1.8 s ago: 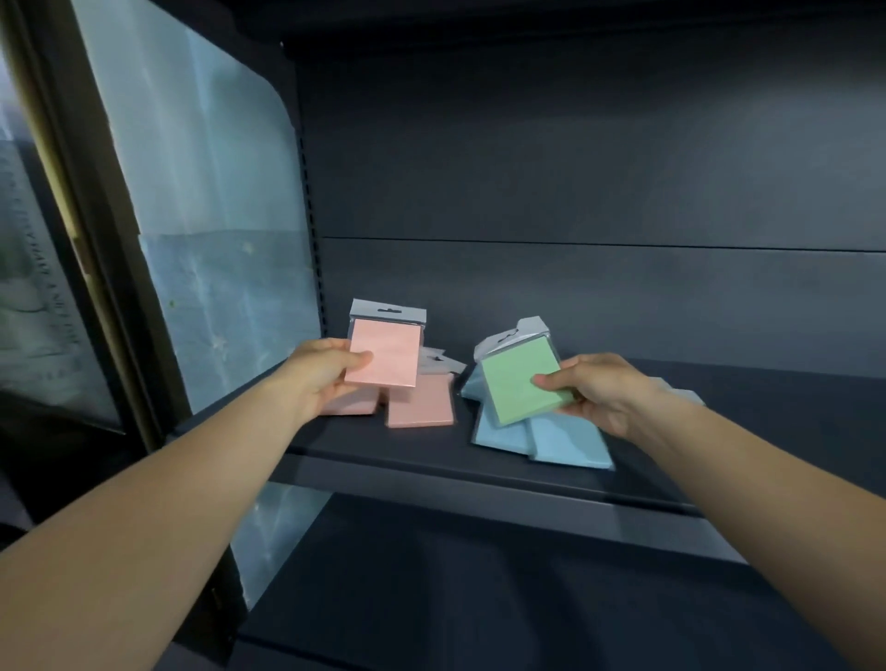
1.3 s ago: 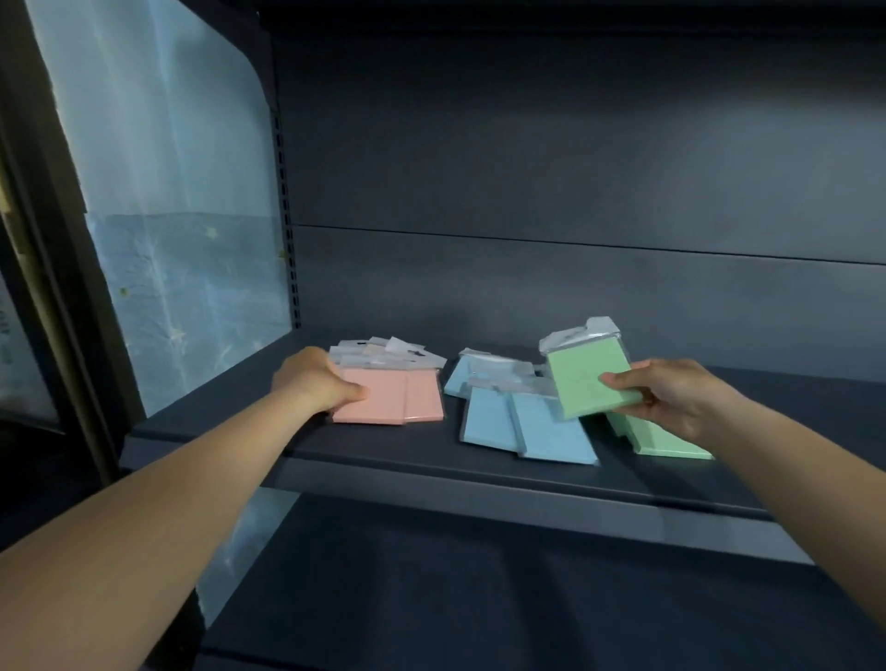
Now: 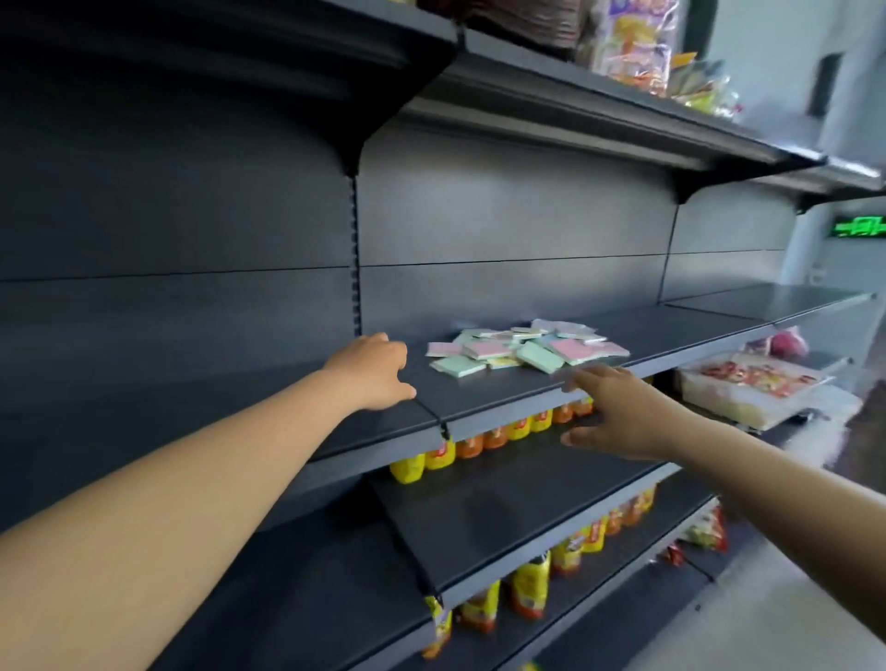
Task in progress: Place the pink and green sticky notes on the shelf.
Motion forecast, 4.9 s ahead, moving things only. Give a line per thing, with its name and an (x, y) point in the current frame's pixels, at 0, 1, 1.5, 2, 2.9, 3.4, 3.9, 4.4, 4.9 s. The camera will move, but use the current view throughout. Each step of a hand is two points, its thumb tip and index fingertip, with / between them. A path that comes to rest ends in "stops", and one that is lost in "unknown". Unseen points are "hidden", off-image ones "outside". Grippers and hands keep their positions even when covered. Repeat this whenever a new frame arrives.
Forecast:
pink sticky note pack with hang tab: hidden (554, 323) (554, 323) (553, 324) (554, 299) (564, 303) (524, 327) (323, 363) outside
green sticky note pack with hang tab: hidden (578, 323) (578, 323) (582, 327) (615, 336) (664, 339) (609, 319) (406, 339) (70, 373)
left hand: (418, 383)/(405, 365) (581, 327)/(568, 315) (567, 336)/(558, 331) (554, 330)/(541, 329) (540, 311)/(540, 302) (544, 320)/(545, 311) (501, 342)/(488, 332) (289, 388)/(291, 374) outside
right hand: (554, 435)/(555, 377) (625, 327)/(619, 311) (579, 325)/(567, 320) (578, 331)/(564, 323) (617, 338)/(595, 331) (667, 342)/(659, 346) (596, 321)/(587, 316) (401, 344)/(388, 338) (82, 372)/(72, 366)

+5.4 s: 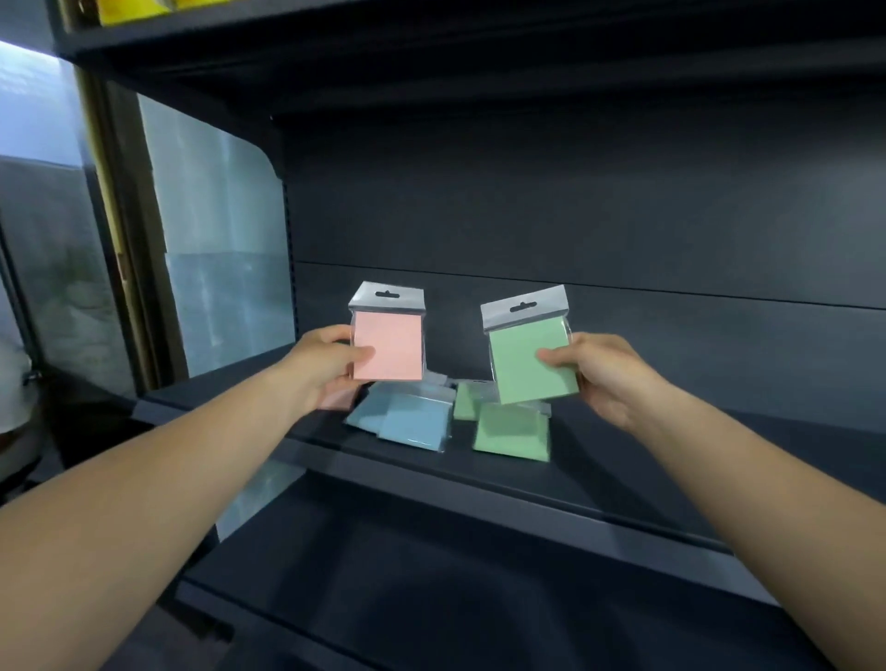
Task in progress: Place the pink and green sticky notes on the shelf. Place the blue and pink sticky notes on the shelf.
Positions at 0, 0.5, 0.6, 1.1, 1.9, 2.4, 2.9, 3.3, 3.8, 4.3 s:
pink sticky note pack with hang tab: (388, 339) (317, 382) (321, 389) (330, 386) stops
green sticky note pack with hang tab: (532, 354) (516, 410) (514, 425) stops
left hand: (371, 357)/(373, 339) (299, 392)/(300, 378) (303, 394)/(300, 384) (313, 383)/(305, 379) (518, 409)/(518, 392) outside outside outside outside outside
right hand: (537, 357)/(538, 353) (518, 415)/(523, 413) (517, 432)/(522, 429) (514, 428)/(542, 440) (807, 544)/(821, 471) outside unknown

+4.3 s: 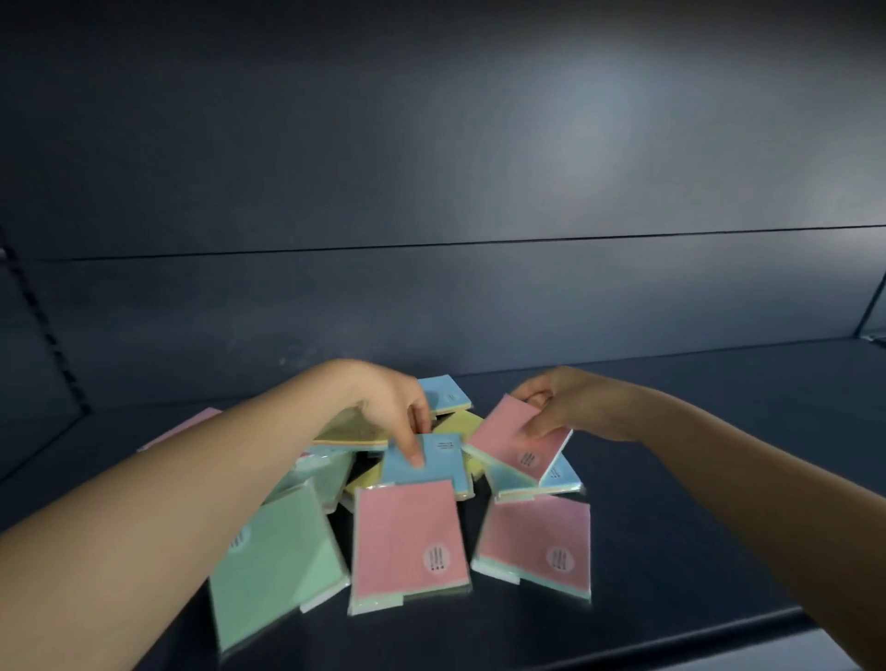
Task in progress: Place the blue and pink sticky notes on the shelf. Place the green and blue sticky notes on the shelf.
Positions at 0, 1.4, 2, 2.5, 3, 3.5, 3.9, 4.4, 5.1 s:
blue sticky note pad: (426, 463) outside outside outside outside stops
pink sticky note pad: (518, 437) outside outside outside outside stops
green sticky note pad: (274, 563) (274, 563) (274, 563) (274, 563) (274, 563) (274, 563) (274, 563) (295, 530) (289, 492)
blue sticky note pad: (543, 475) (543, 475) (543, 475) (543, 475) (543, 475) (543, 475) (543, 475) (520, 462) (531, 453)
left hand: (422, 464)/(426, 444) outside outside outside outside outside (196, 648)/(203, 559) (290, 541)/(298, 481) (287, 489)/(291, 467)
right hand: (520, 445)/(504, 417) outside outside outside outside outside/(32, 565) outside/(467, 574) (525, 483)/(544, 441) (520, 452)/(522, 439)

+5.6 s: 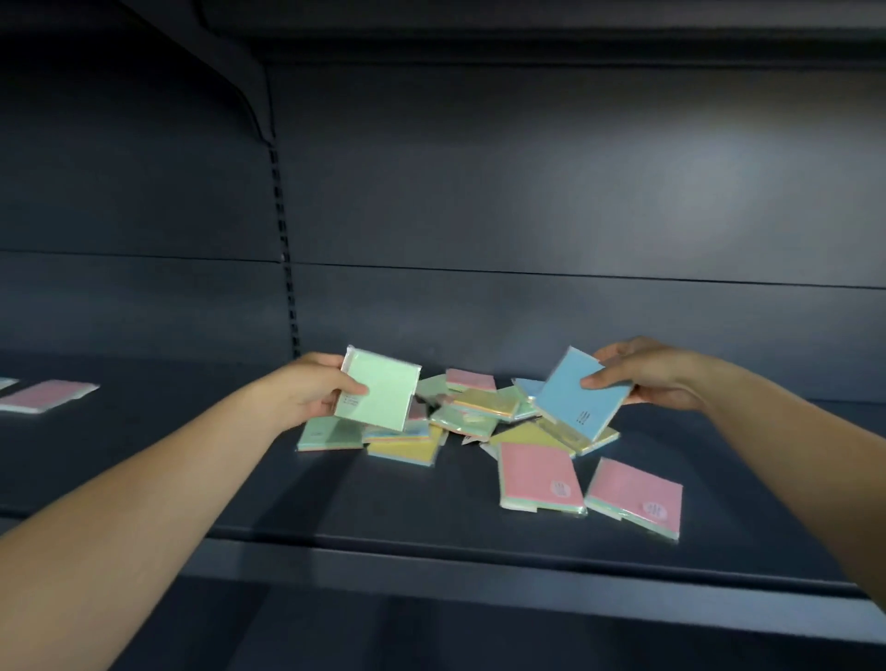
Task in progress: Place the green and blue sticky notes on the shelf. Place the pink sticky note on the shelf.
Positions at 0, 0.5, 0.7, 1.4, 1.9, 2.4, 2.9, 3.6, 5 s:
green sticky note pad: (377, 389) (34, 423) outside outside outside (48, 363) (152, 406) stops
blue sticky note pad: (583, 393) (271, 415) (89, 438) outside outside stops
left hand: (364, 396)/(375, 377) (3, 432)/(17, 410) outside outside outside (13, 362)/(38, 355) (126, 400)/(119, 395) (153, 427)/(178, 403) (538, 459)/(543, 427)
right hand: (582, 387)/(582, 376) (293, 403)/(290, 402) (122, 424)/(110, 419) outside outside (34, 353)/(60, 352) (158, 405)/(174, 401) (294, 480)/(322, 436) (626, 503)/(608, 467)

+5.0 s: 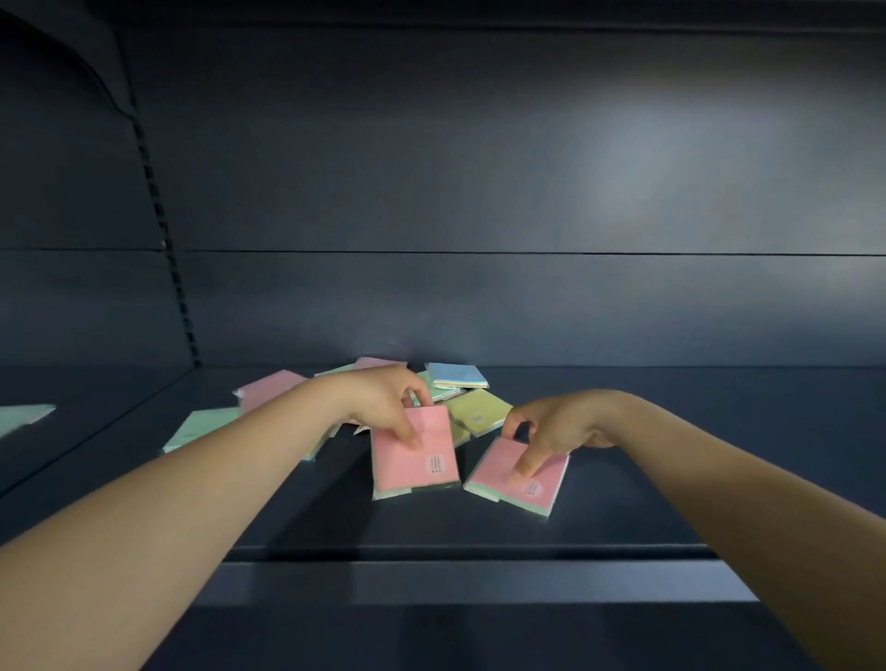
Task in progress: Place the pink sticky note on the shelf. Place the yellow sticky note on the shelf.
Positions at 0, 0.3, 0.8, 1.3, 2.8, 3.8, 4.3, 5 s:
pink sticky note pad: (414, 450) (390, 450) (290, 445) outside outside outside stops
pink sticky note pad: (518, 475) (519, 478) (440, 484) (71, 467) outside stops
left hand: (421, 443)/(433, 410) (399, 437)/(413, 406) (286, 431)/(304, 397) outside outside outside (154, 469)/(184, 437) (423, 439)/(391, 408)
right hand: (511, 482)/(503, 446) (511, 479)/(508, 452) (440, 457)/(437, 449) (110, 437)/(107, 430) outside outside/(9, 401) (290, 574)/(337, 488) (479, 422)/(508, 405)

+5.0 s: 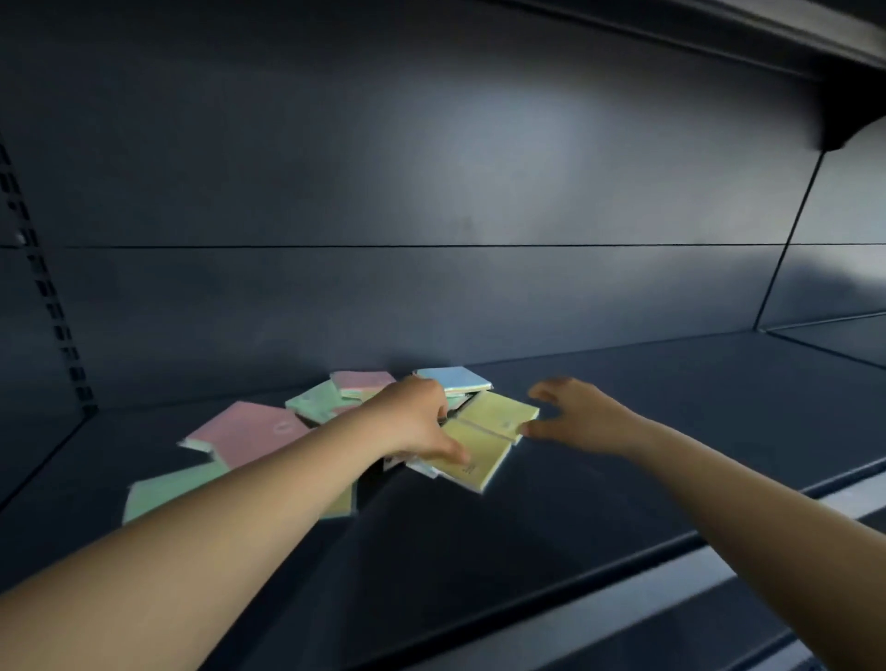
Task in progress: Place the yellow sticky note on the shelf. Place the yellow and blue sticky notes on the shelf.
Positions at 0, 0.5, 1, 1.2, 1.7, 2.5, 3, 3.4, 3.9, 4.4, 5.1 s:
yellow sticky note pad: (471, 455) (472, 462) (484, 468) (486, 465) outside outside outside outside outside hidden hidden
yellow sticky note pad: (498, 414) (510, 422) (552, 442) (569, 448) (369, 635) outside outside outside outside hidden hidden
left hand: (468, 460)/(429, 432) (480, 473)/(442, 454) (490, 487)/(466, 452) (488, 488)/(465, 428) outside outside outside outside outside (270, 429)/(267, 412) (419, 411)/(405, 396)
right hand: (518, 429)/(533, 406) (499, 433)/(497, 413) (540, 455)/(528, 436) (552, 458)/(545, 427) (402, 507)/(395, 480) outside outside/(21, 488) (72, 451)/(72, 444) (209, 498)/(249, 456) (470, 434)/(476, 393) (449, 392)/(445, 377)

